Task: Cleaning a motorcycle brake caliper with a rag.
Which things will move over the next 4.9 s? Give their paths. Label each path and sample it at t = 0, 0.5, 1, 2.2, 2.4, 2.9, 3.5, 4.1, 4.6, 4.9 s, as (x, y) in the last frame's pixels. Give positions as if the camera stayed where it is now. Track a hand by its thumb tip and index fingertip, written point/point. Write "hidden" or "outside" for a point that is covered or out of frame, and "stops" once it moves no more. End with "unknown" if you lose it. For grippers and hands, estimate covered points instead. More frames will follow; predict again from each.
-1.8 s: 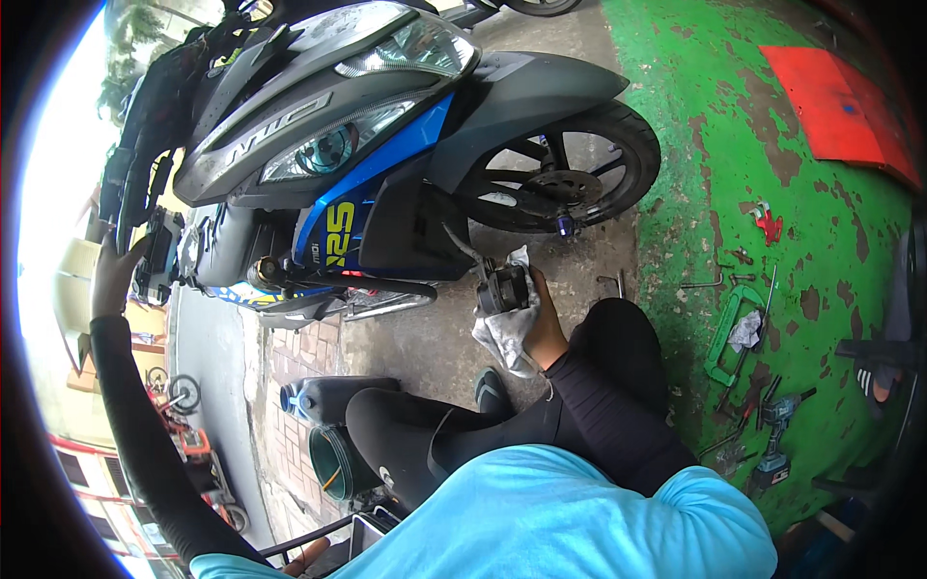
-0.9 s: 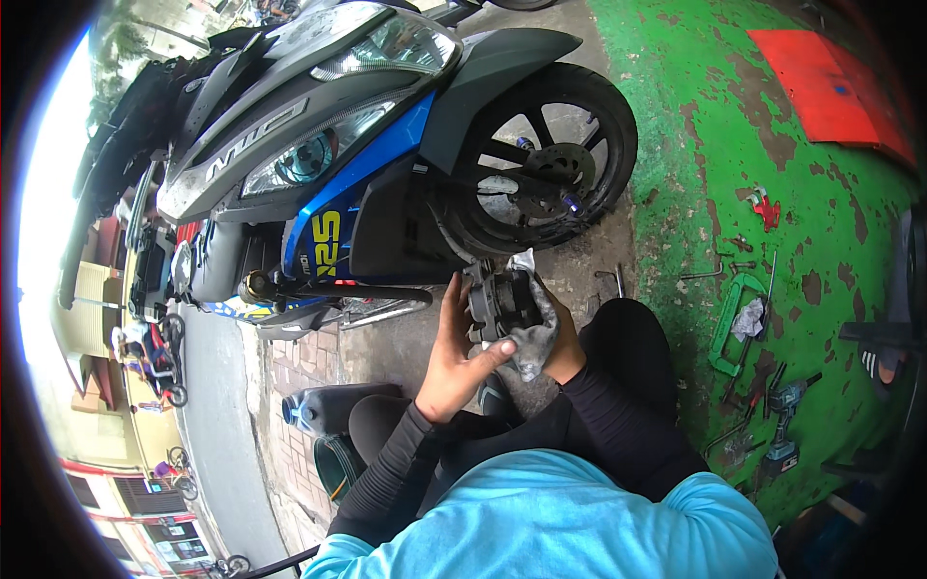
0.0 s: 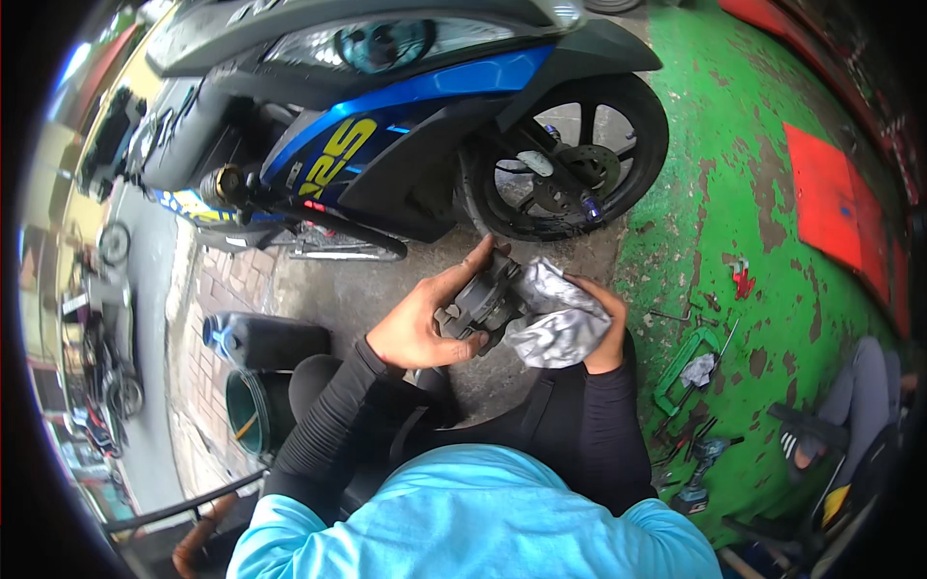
dark metal brake caliper: (485, 301) (446, 300) (427, 297) (459, 282) (462, 283) (462, 283) (460, 282) (434, 289) (463, 301) (482, 301)
stained white rag: (556, 318) (562, 305) (492, 322) (494, 326) (494, 330) (493, 333) (491, 332) (521, 339) (546, 332) (521, 342)
left hand: (478, 340)/(490, 235) (450, 339)/(473, 235) (411, 356)/(469, 259) (445, 335)/(454, 253) (445, 338)/(459, 261) (439, 339)/(462, 268) (436, 339)/(462, 263) (436, 339)/(449, 252) (471, 342)/(473, 259) (486, 344)/(497, 259)
right hand: (561, 313)/(565, 281) (552, 285)/(545, 253) (490, 299)/(475, 232) (496, 283)/(470, 235) (498, 284)/(489, 247) (498, 292)/(495, 255) (497, 292)/(491, 253) (528, 303)/(534, 281) (572, 311)/(554, 290) (522, 334)/(537, 279)

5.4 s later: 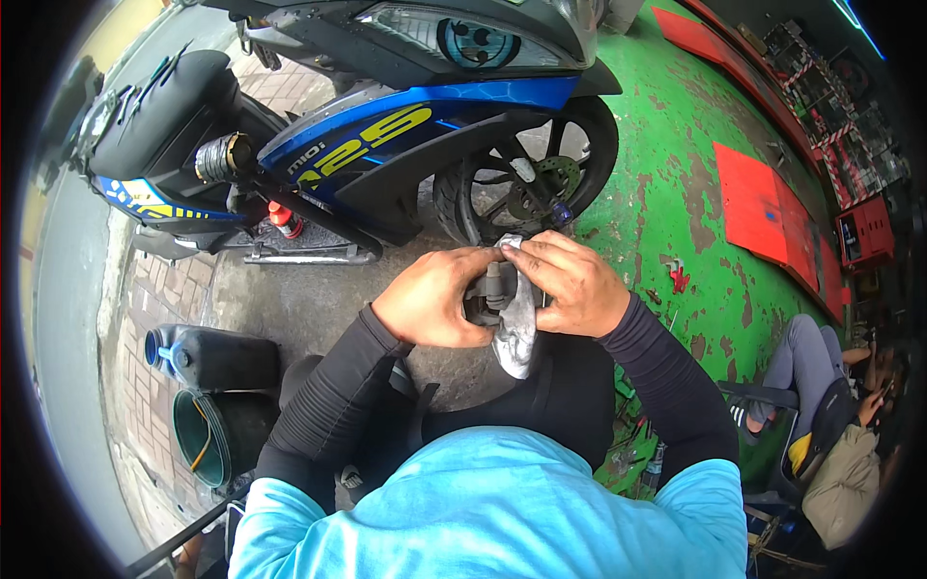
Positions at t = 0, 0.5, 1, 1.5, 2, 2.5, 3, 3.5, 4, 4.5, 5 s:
dark metal brake caliper: (492, 291) (488, 291) (485, 293) (481, 289) (489, 285) (513, 280) (516, 284) (501, 289) (483, 294) (468, 313) (466, 294)
stained white rag: (516, 324) (509, 327) (505, 320) (501, 317) (539, 314) (543, 320) (536, 305) (567, 295) (506, 306) (494, 312) (535, 298)
left hand: (489, 329)/(505, 252) (481, 326)/(493, 270) (473, 328)/(492, 272) (466, 326)/(483, 273) (487, 320)/(496, 252) (516, 319)/(517, 246) (530, 321)/(521, 249) (511, 321)/(503, 250) (502, 332)/(483, 258) (490, 346)/(471, 276) (478, 336)/(468, 250)
right hand: (530, 304)/(513, 245) (527, 308)/(503, 247) (521, 311)/(500, 254) (520, 301)/(494, 255) (562, 297)/(555, 273) (562, 304)/(551, 291) (529, 305)/(544, 283) (598, 272)/(583, 259) (502, 320)/(520, 291) (497, 296)/(488, 283) (541, 299)/(534, 278)

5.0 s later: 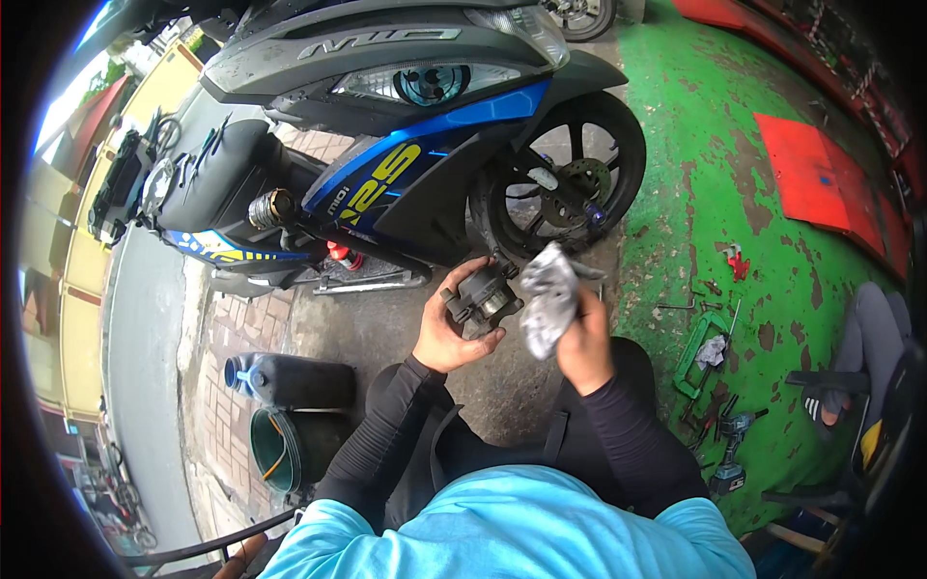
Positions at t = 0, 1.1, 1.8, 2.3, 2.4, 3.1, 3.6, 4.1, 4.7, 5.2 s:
dark metal brake caliper: (484, 300) (523, 284) (498, 283) (517, 297) (524, 297) (484, 279) (481, 275) (476, 278) (476, 281) (465, 273)
stained white rag: (549, 297) (553, 318) (566, 301) (538, 323) (542, 325) (540, 291) (496, 315) (522, 315) (493, 316) (497, 308)
left hand: (498, 337)/(484, 260) (514, 322)/(518, 247) (489, 322)/(498, 249) (499, 330)/(514, 269) (503, 331)/(517, 270) (486, 318)/(487, 247) (470, 315)/(491, 250) (460, 314)/(475, 249) (471, 320)/(483, 250) (461, 311)/(469, 242)
right hand: (553, 297)/(547, 278) (553, 304)/(555, 288) (565, 291)/(557, 282) (549, 313)/(566, 299) (548, 314)/(558, 301) (541, 311)/(531, 283) (530, 307)/(509, 297) (552, 303)/(539, 295) (524, 317)/(505, 295) (530, 295)/(495, 286)

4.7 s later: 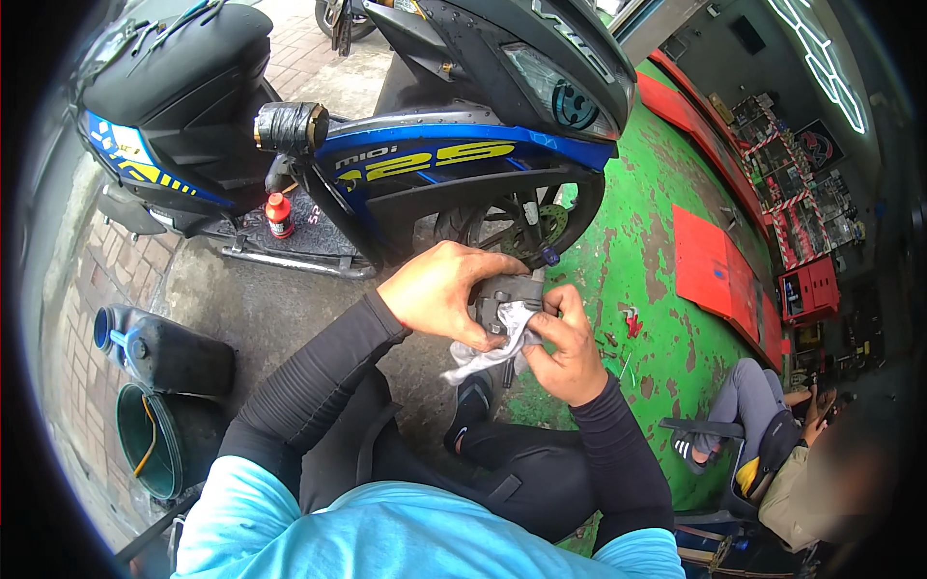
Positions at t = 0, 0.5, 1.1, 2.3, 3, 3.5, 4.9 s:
dark metal brake caliper: (505, 301) (508, 292) (507, 302) (498, 298) (486, 287) (484, 288) (476, 297)
stained white rag: (503, 337) (512, 331) (521, 337) (535, 328) (498, 323) (530, 314) (507, 315)
left hand: (493, 339)/(519, 272) (494, 330)/(518, 262) (489, 336)/(520, 270) (486, 337)/(508, 268) (487, 345)/(484, 263) (490, 330)/(471, 253) (474, 342)/(486, 274)
right hand: (532, 343)/(525, 320) (540, 323)/(525, 310) (540, 342)/(530, 324) (575, 332)/(568, 318) (518, 334)/(507, 314) (556, 303)/(562, 272) (512, 313)/(506, 267)

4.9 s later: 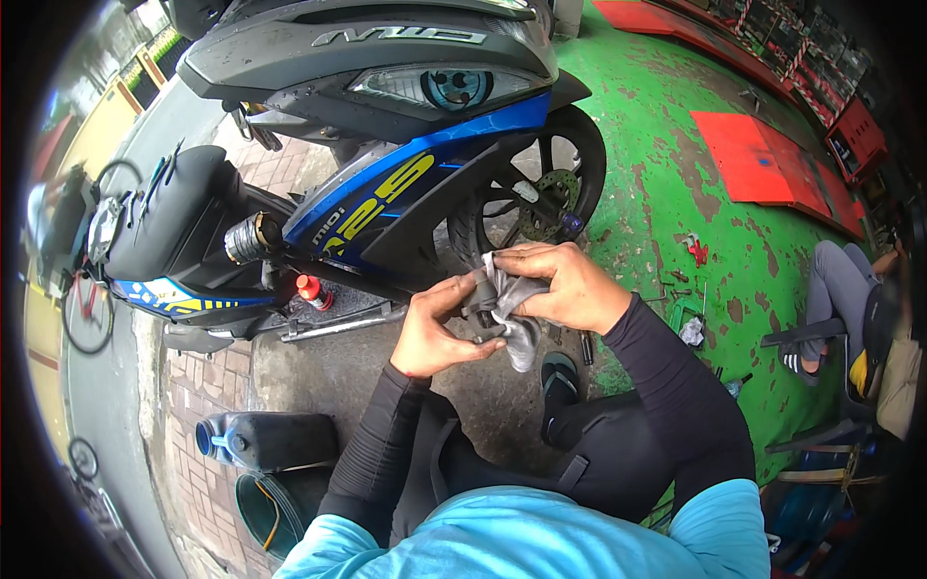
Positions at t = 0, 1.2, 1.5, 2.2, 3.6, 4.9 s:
dark metal brake caliper: (482, 301) (457, 299) (447, 296) (430, 280) (453, 292) (480, 291)
stained white rag: (514, 308) (536, 267) (474, 291) (486, 287) (528, 296) (513, 285)
left hand: (496, 344)/(484, 276) (452, 339)/(449, 269) (444, 333)/(446, 261) (405, 309)/(406, 241) (442, 333)/(443, 258) (499, 328)/(473, 258)
right hand: (518, 304)/(496, 262) (566, 256)/(551, 227) (490, 299)/(481, 279) (502, 302)/(500, 276) (556, 278)/(540, 264) (525, 309)/(500, 288)

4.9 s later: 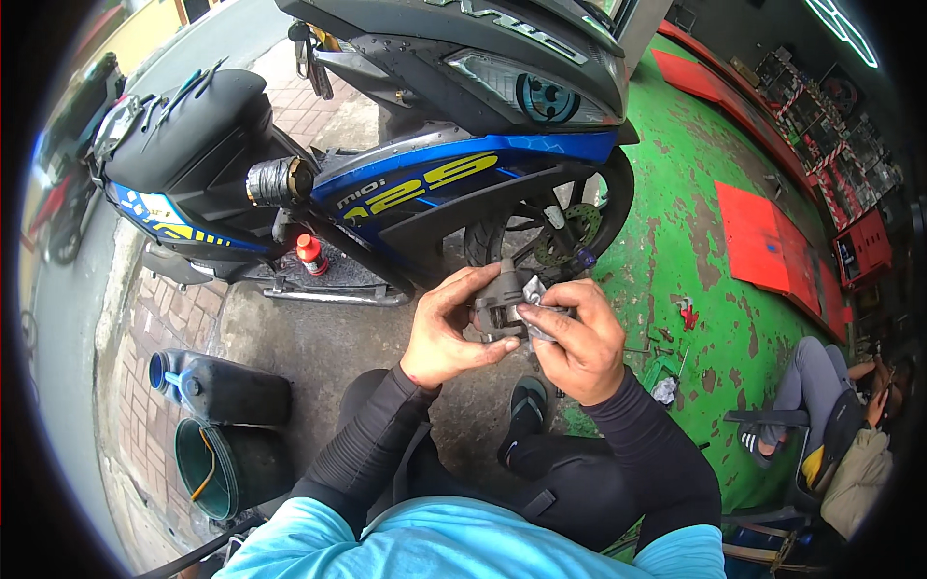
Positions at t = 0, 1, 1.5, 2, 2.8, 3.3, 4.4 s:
dark metal brake caliper: (501, 304) (509, 303) (512, 304) (520, 304) (524, 302) (496, 299) (456, 276)
stained white rag: (539, 308) (539, 318) (550, 309) (550, 318) (554, 318) (522, 306) (499, 302)
left hand: (511, 345)/(502, 270) (520, 348)/(513, 274) (522, 348)/(508, 267) (531, 346)/(516, 263) (526, 349)/(519, 269) (507, 347)/(497, 263) (423, 300)/(436, 245)
right hand: (542, 334)/(528, 308) (555, 319)/(540, 304) (568, 322)/(554, 306) (555, 340)/(560, 306) (577, 325)/(570, 314) (542, 326)/(517, 306) (494, 313)/(511, 292)

